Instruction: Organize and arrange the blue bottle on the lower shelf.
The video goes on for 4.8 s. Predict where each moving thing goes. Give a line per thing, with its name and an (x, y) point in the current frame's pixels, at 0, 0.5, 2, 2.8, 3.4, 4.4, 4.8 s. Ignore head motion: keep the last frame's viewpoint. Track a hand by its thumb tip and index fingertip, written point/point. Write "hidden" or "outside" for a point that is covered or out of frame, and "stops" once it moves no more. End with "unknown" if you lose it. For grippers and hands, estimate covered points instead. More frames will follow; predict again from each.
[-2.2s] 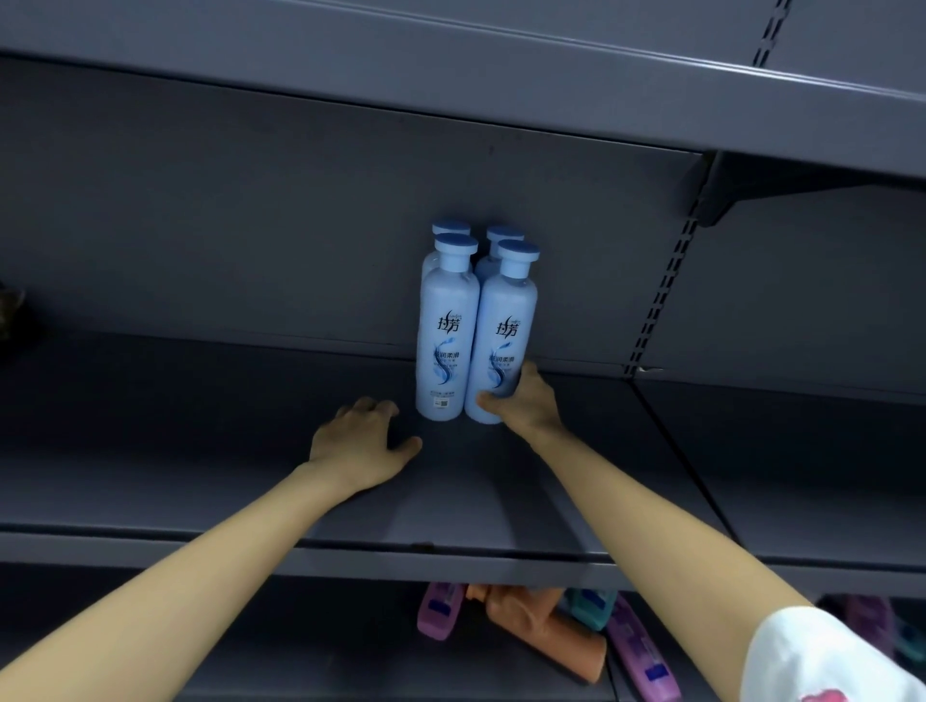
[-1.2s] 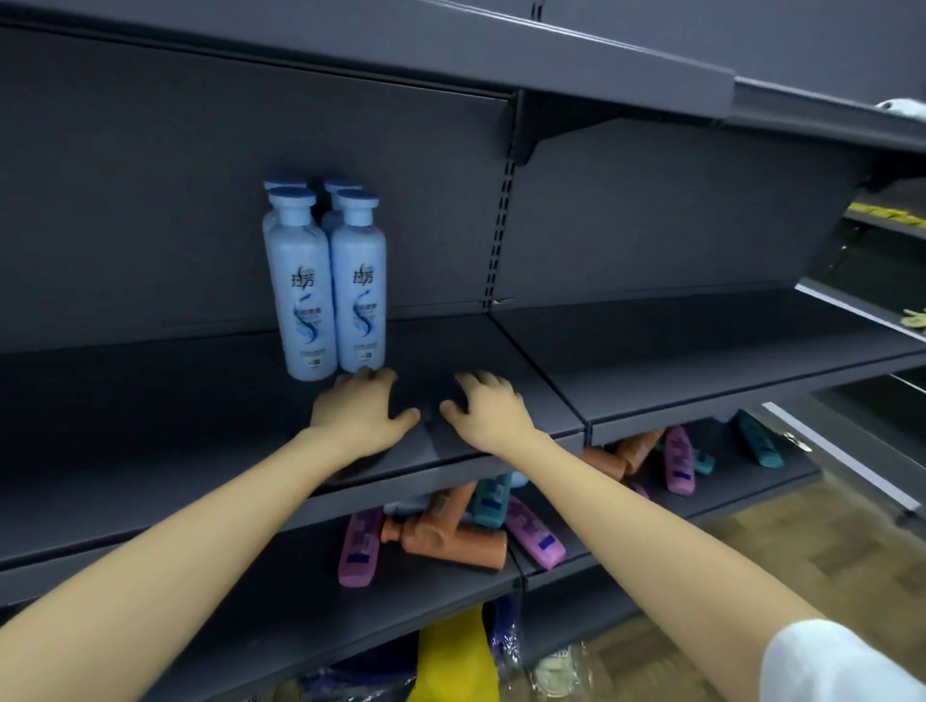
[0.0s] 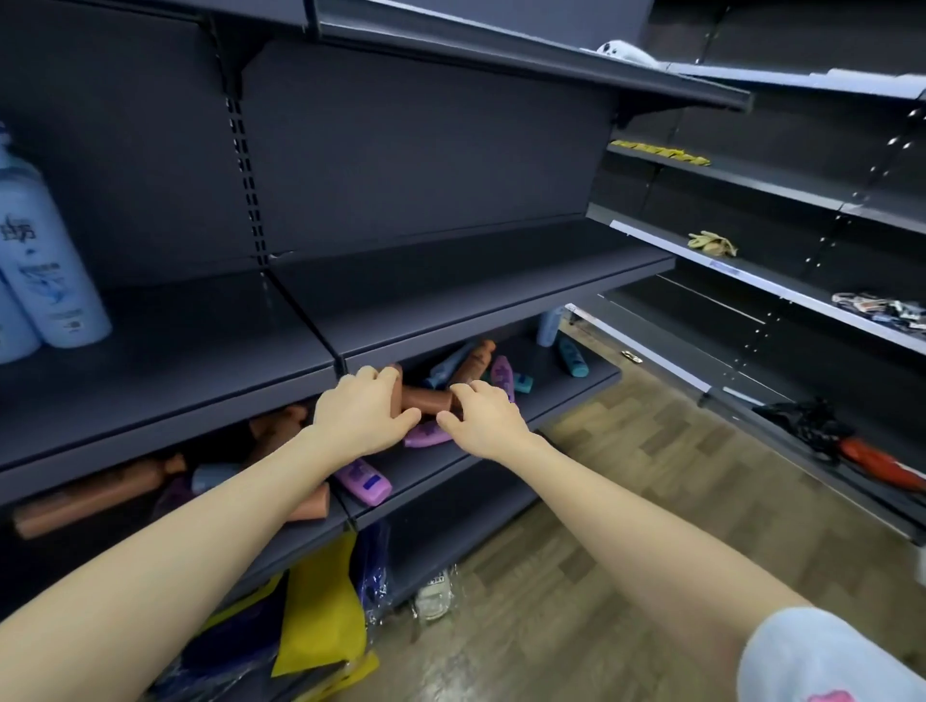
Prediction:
left hand: (419, 406)/(395, 374) (507, 445)/(483, 414) (640, 391)/(628, 367) (661, 377)/(653, 359) (730, 388)/(720, 370) (791, 390)/(773, 373) (767, 380)/(750, 364)
right hand: (439, 410)/(453, 387) (530, 452)/(543, 433) (658, 406)/(673, 405) (673, 393)/(693, 394) (742, 399)/(756, 402) (804, 400)/(812, 405) (780, 389)/(787, 393)

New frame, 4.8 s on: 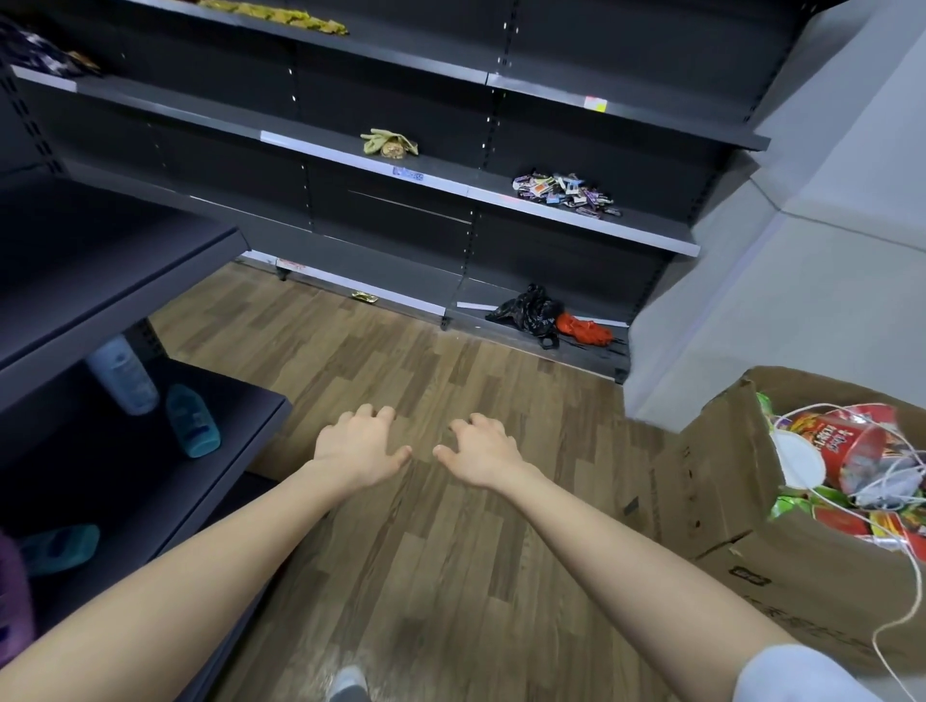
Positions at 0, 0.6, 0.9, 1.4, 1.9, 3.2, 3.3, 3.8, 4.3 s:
left hand: (412, 440)/(392, 407) (358, 372)/(341, 349) (344, 354)/(329, 334) (324, 339)/(305, 322) (301, 334)/(271, 327) (270, 452)/(231, 464) (279, 449)/(242, 459) (273, 455)/(242, 464) (240, 459)/(213, 462)
right hand: (434, 444)/(453, 427) (384, 377)/(404, 369) (368, 355)/(387, 350) (341, 336)/(358, 330) (304, 328)/(312, 321) (297, 444)/(293, 437) (303, 445)/(302, 438) (295, 451)/(292, 442) (261, 455)/(258, 446)

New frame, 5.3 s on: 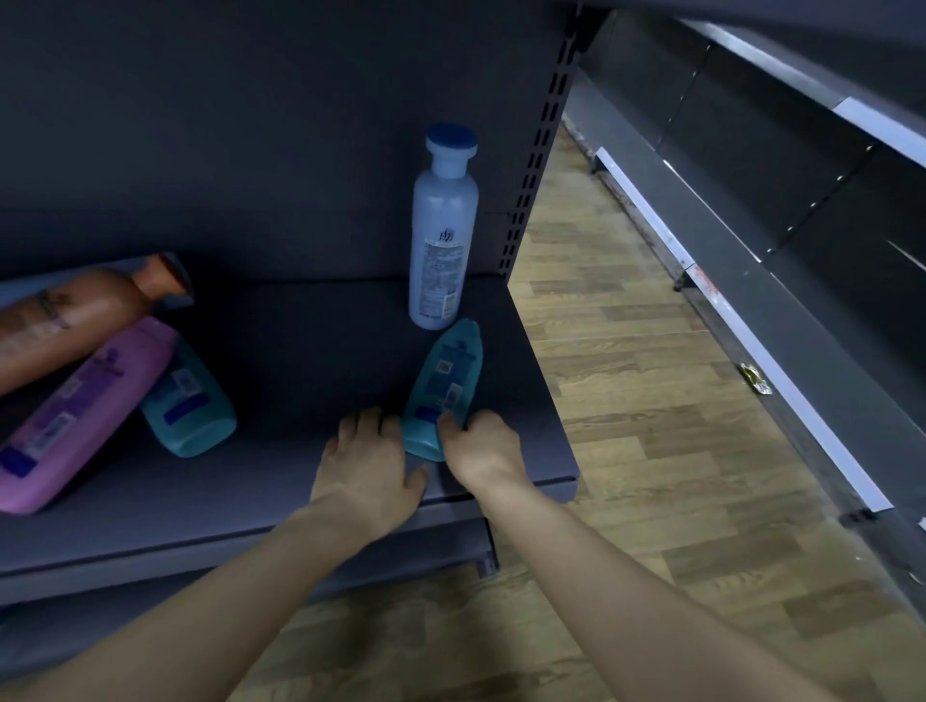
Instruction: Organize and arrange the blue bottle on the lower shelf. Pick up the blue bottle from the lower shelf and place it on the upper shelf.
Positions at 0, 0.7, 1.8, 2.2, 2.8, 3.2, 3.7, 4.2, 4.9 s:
teal shampoo bottle: (443, 389) (393, 393) (238, 415) (263, 391) stops
left hand: (430, 455)/(403, 404) (377, 462)/(357, 394) (219, 475)/(210, 408) (274, 461)/(265, 398) (387, 437)/(366, 376) (405, 419)/(378, 364) (412, 390)/(384, 344) (402, 359)/(377, 313) (388, 355)/(361, 312)
right hand: (445, 408)/(460, 422) (382, 419)/(401, 433) (284, 441)/(323, 420) (337, 445)/(372, 410) (422, 421)/(448, 383) (430, 402)/(452, 368) (441, 350)/(461, 313) (422, 303)/(450, 271) (411, 268)/(451, 249)

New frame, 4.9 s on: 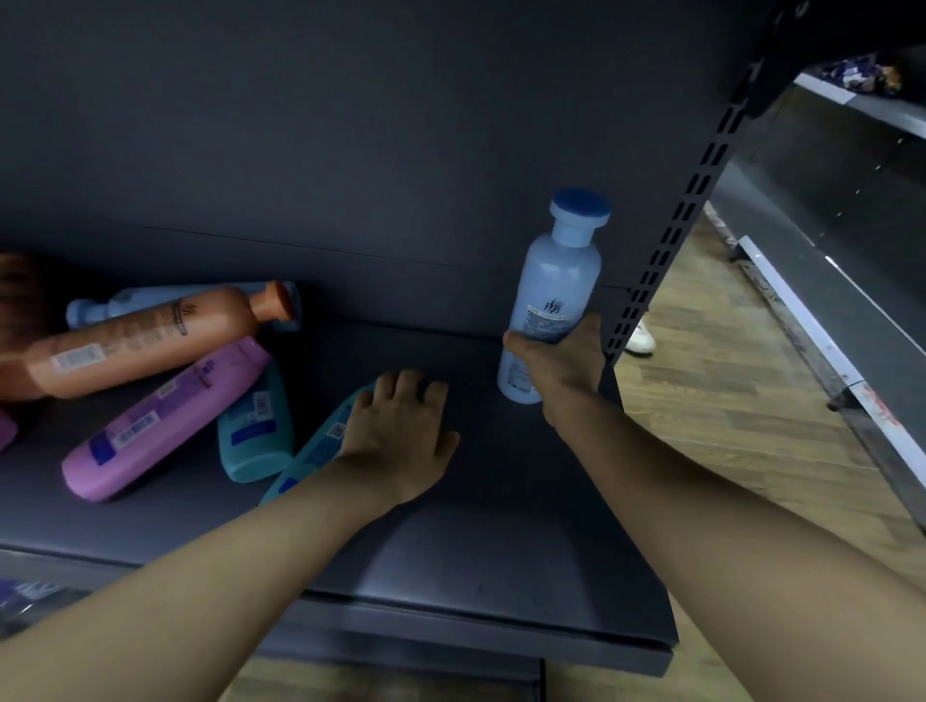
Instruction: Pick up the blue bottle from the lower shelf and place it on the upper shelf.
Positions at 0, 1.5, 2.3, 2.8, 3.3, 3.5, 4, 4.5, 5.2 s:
light blue shampoo bottle: (551, 300) (399, 457) (65, 545) hidden hidden hidden hidden hidden hidden
left hand: (461, 421)/(444, 369) (389, 560)/(376, 465) outside/(227, 532) outside unknown
right hand: (506, 331)/(554, 318) (357, 539)/(431, 470) (65, 683)/(249, 515) outside unknown

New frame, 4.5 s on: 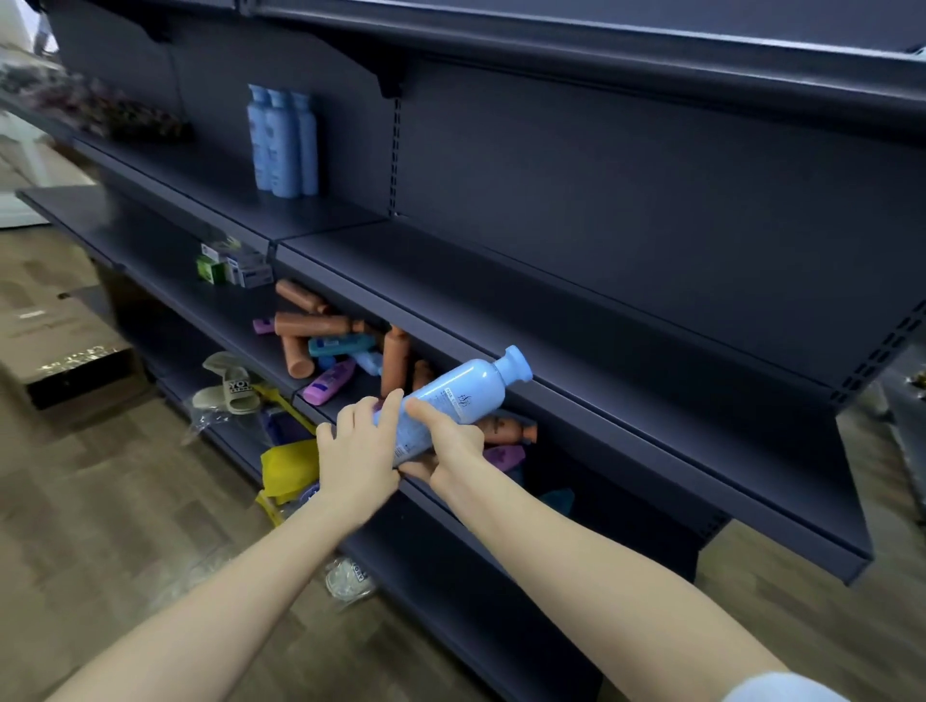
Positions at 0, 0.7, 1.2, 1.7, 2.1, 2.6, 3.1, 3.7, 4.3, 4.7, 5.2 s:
light blue shampoo bottle: (454, 401) (442, 366) (412, 363) (363, 382) (297, 382) (165, 368) (49, 334) outside outside (5, 231) (37, 226)
left hand: (389, 458)/(392, 384) (424, 452)/(406, 391) (419, 447)/(438, 380) (375, 443)/(368, 389) (316, 440)/(280, 389) (199, 418)/(151, 394) (89, 374)/(37, 359) (15, 367)/outside (15, 297)/outside (48, 260)/outside (74, 252)/(27, 238)
right hand: (396, 411)/(412, 418) (413, 397)/(428, 392) (414, 370)/(402, 361) (351, 408)/(357, 378) (262, 406)/(289, 382) (125, 388)/(166, 367) (42, 354)/(64, 326) (37, 345)/(65, 349) (48, 288)/(69, 300) (72, 256)/(87, 268) (86, 233)/(76, 240)

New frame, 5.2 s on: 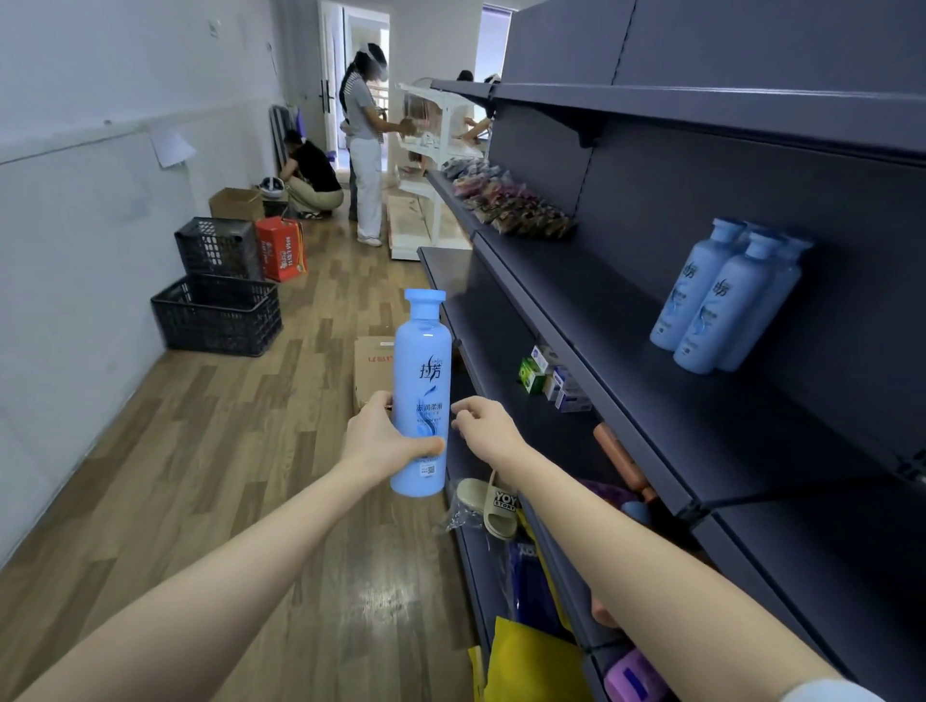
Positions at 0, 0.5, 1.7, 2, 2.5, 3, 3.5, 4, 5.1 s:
light blue shampoo bottle: (421, 395) (420, 374) (407, 314) (435, 310) (516, 278) (602, 267) (640, 282) (653, 287) (661, 285)
left hand: (441, 442)/(406, 404) (443, 417)/(412, 385) (406, 347)/(401, 322) (430, 342)/(430, 317) (505, 315)/(512, 286) (588, 301)/(595, 276) (621, 314)/(624, 295) (628, 313)/(640, 294) (608, 311)/(632, 296)
right hand: (462, 411)/(447, 408) (411, 388)/(428, 365) (394, 321)/(413, 307) (418, 316)/(441, 307) (498, 284)/(522, 276) (579, 270)/(608, 266) (617, 283)/(647, 281) (631, 287)/(660, 285) (645, 293)/(668, 282)

